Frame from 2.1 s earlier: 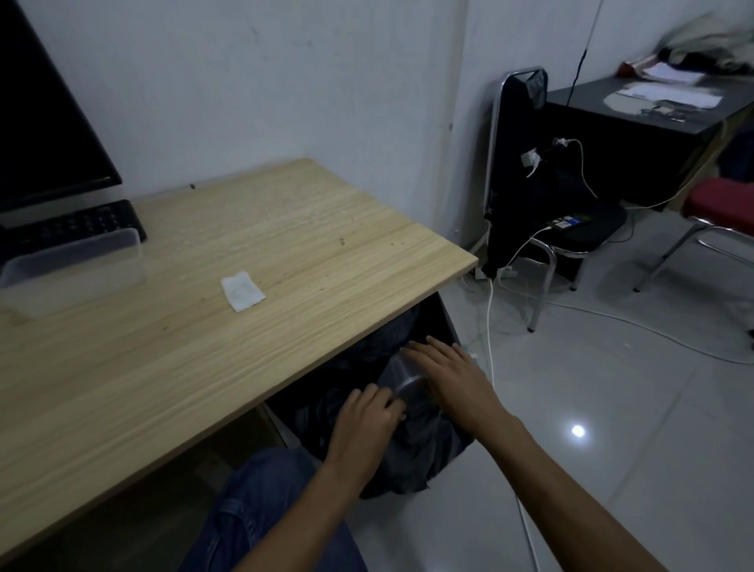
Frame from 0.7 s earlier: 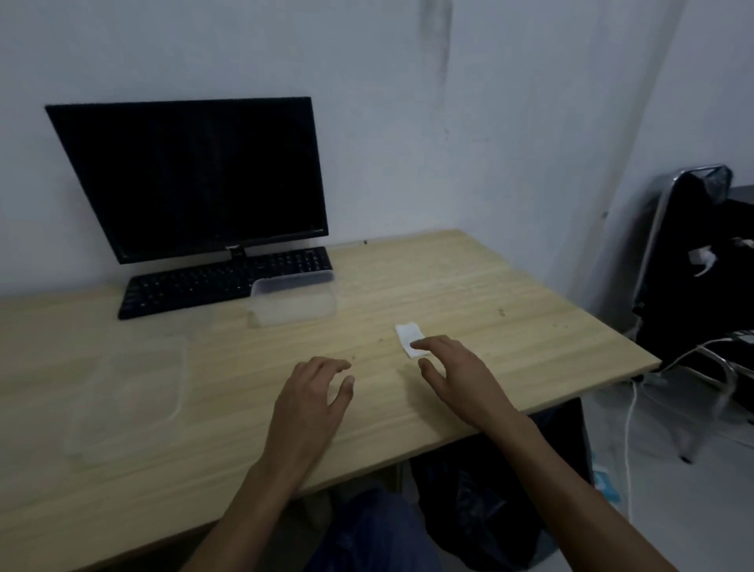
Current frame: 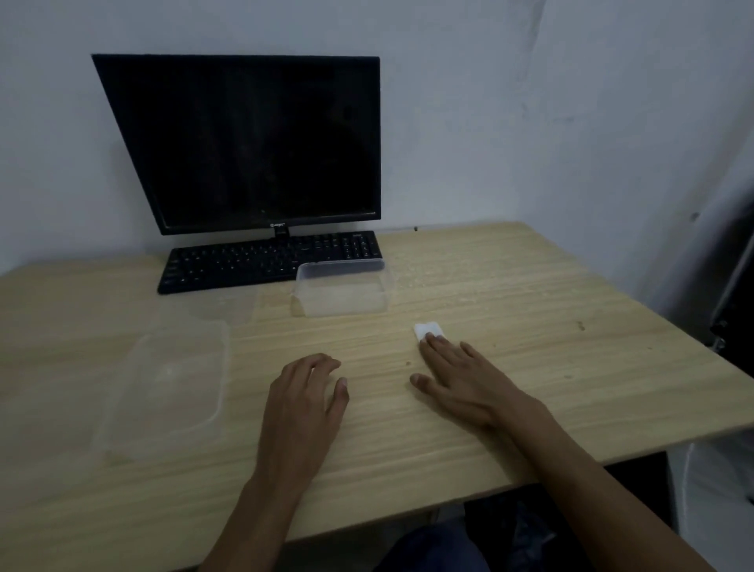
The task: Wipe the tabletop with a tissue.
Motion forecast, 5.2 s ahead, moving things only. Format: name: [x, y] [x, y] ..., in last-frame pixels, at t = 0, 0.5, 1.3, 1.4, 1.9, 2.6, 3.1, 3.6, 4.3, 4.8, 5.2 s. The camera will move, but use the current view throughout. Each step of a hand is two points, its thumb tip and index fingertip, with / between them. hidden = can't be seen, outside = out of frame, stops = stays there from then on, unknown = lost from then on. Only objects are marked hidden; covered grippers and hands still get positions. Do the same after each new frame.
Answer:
folded white tissue: [429, 334] [397, 380] [388, 405] [397, 405] [389, 398] [371, 381] [376, 381] [443, 378] [384, 364] [363, 366] [411, 367]
left hand: [340, 383]/[337, 369] [335, 397]/[335, 385] [330, 419]/[329, 404] [339, 417]/[337, 393] [438, 439]/[391, 379] [394, 407]/[375, 365] [395, 404]/[383, 362] [449, 404]/[454, 364] [407, 393]/[390, 352] [383, 399]/[367, 353] [415, 392]/[421, 356]
right hand: [414, 378]/[421, 337] [395, 447]/[389, 386] [380, 451]/[395, 375] [408, 431]/[423, 362] [459, 407]/[454, 400] [451, 414]/[445, 388] [464, 410]/[451, 383] [482, 393]/[470, 362] [437, 416]/[422, 392] [439, 416]/[424, 385] [447, 411]/[438, 390]

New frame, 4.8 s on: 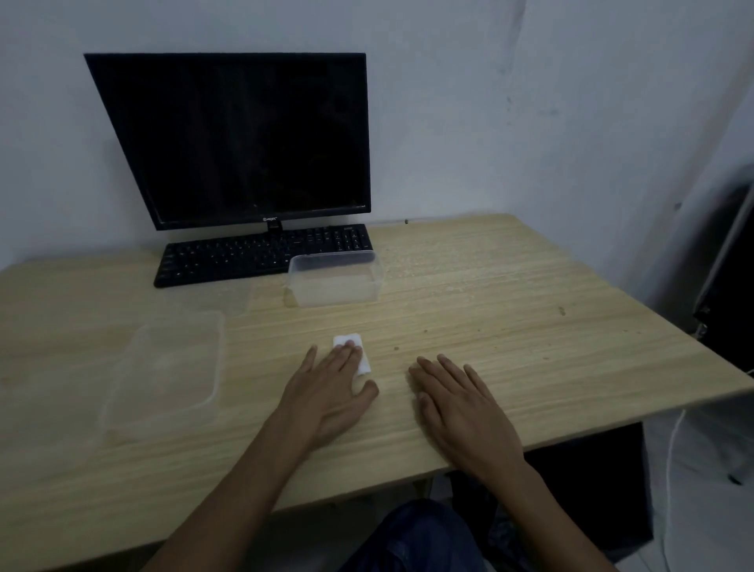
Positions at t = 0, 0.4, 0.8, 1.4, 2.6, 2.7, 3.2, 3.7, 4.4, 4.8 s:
folded white tissue: [352, 350] [398, 351] [324, 389] [326, 380] [323, 361] [353, 366] [390, 335] [320, 339] [285, 353] [278, 389]
left hand: [372, 380]/[357, 339] [401, 373]/[408, 340] [335, 426]/[335, 372] [336, 411]/[335, 367] [344, 382]/[333, 348] [369, 391]/[364, 354] [403, 356]/[397, 328] [335, 353]/[324, 328] [304, 367]/[289, 342] [301, 409]/[280, 373]
right hand: [423, 394]/[410, 367] [432, 389]/[424, 372] [414, 392]/[407, 376] [384, 396]/[380, 373] [408, 378]/[399, 348] [412, 376]/[401, 347] [414, 372]/[406, 347] [397, 382]/[389, 356] [387, 398]/[378, 361] [384, 402]/[377, 366]

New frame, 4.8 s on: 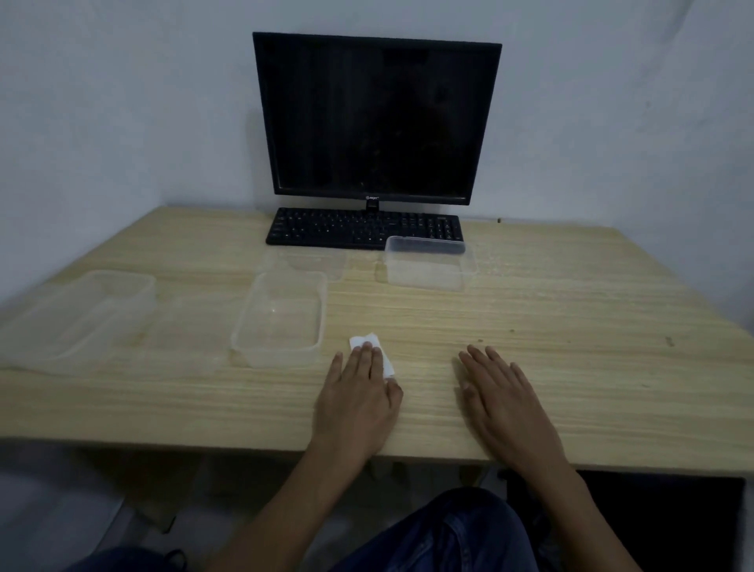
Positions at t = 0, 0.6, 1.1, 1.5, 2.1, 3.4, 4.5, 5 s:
folded white tissue: [370, 351] [360, 337] [353, 345] [355, 340] [339, 324] [340, 306] [365, 330] [353, 316]
left hand: [390, 373]/[373, 338] [389, 355]/[361, 328] [399, 374]/[378, 343] [395, 355]/[356, 337] [379, 339]/[342, 322] [378, 322]/[343, 303] [397, 353]/[370, 326] [387, 333]/[355, 311]

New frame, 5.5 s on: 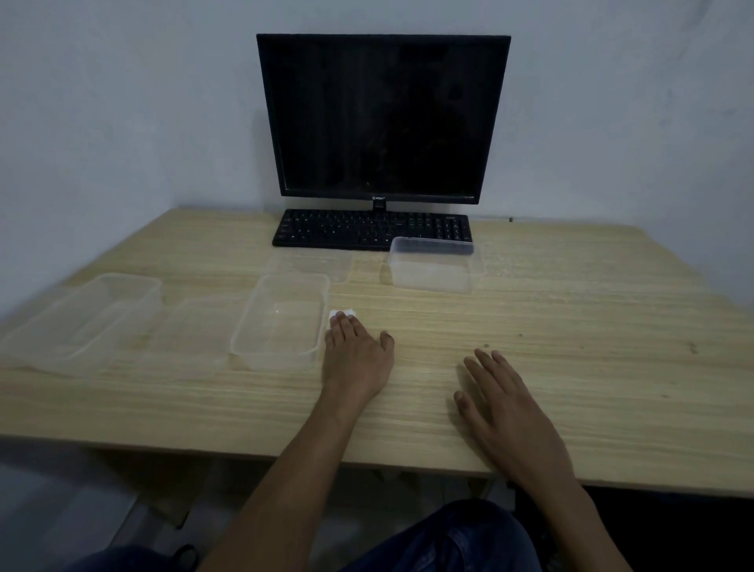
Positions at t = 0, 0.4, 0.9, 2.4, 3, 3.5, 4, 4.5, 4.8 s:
folded white tissue: [342, 316] [340, 309] [370, 340] [355, 346] [409, 361] [360, 352] [369, 343] [352, 299] [368, 303]
left hand: [380, 331]/[345, 313] [377, 326]/[343, 307] [400, 367]/[374, 335] [388, 376]/[363, 340] [423, 399]/[416, 357] [389, 384]/[367, 347] [394, 378]/[376, 336] [382, 319]/[356, 296] [387, 326]/[373, 301]

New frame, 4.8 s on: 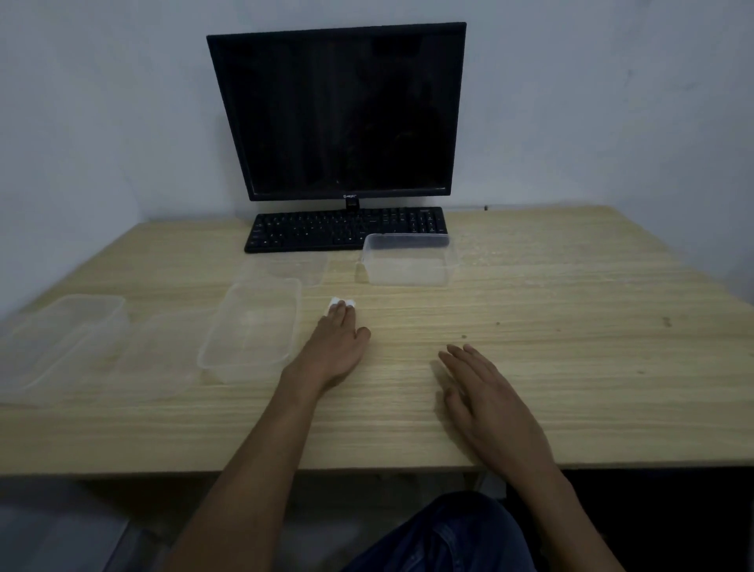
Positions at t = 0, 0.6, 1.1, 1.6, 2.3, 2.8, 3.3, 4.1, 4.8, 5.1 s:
folded white tissue: [342, 304] [358, 307] [403, 323] [439, 322] [423, 351] [436, 361] [436, 361] [492, 360] [516, 344] [478, 316]
left hand: [362, 326]/[348, 301] [381, 330]/[365, 302] [409, 351]/[411, 315] [449, 350]/[450, 315] [438, 383]/[437, 340] [409, 369]/[415, 334] [382, 380]/[380, 343] [372, 386]/[373, 345] [372, 382]/[371, 341] [376, 374]/[369, 337]
right hand: [449, 387]/[438, 350] [454, 387]/[438, 350] [461, 383]/[449, 352] [467, 382]/[454, 355] [465, 378]/[453, 348] [453, 380]/[450, 346] [421, 399]/[439, 347] [464, 383]/[487, 346] [489, 366]/[513, 331] [454, 336]/[473, 306]

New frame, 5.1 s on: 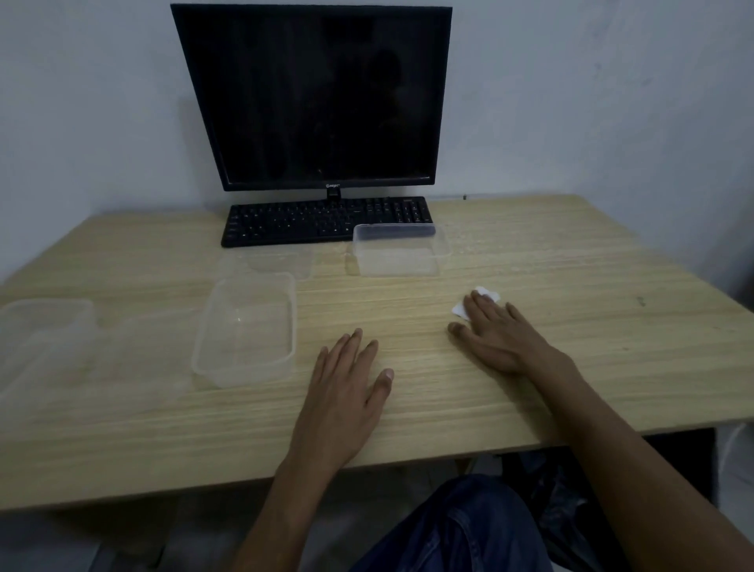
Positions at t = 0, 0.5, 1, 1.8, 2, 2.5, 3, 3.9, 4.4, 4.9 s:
folded white tissue: [475, 303] [396, 322] [357, 304] [373, 337] [382, 355] [332, 307] [342, 359] [308, 328] [314, 367] [310, 337]
left hand: [387, 367]/[373, 330] [380, 360]/[374, 328] [370, 353]/[365, 324] [382, 359]/[365, 307] [383, 365]/[369, 321] [299, 372]/[301, 331] [285, 375]/[271, 340] [291, 376]/[279, 346] stops
right hand: [454, 325]/[468, 294] [385, 355]/[386, 312] [350, 333]/[347, 298] [358, 384]/[346, 340] [384, 393]/[369, 349] [329, 328]/[323, 299] [345, 391]/[331, 346] [308, 354]/[294, 324] [316, 400]/[299, 360] [302, 367]/[293, 334]

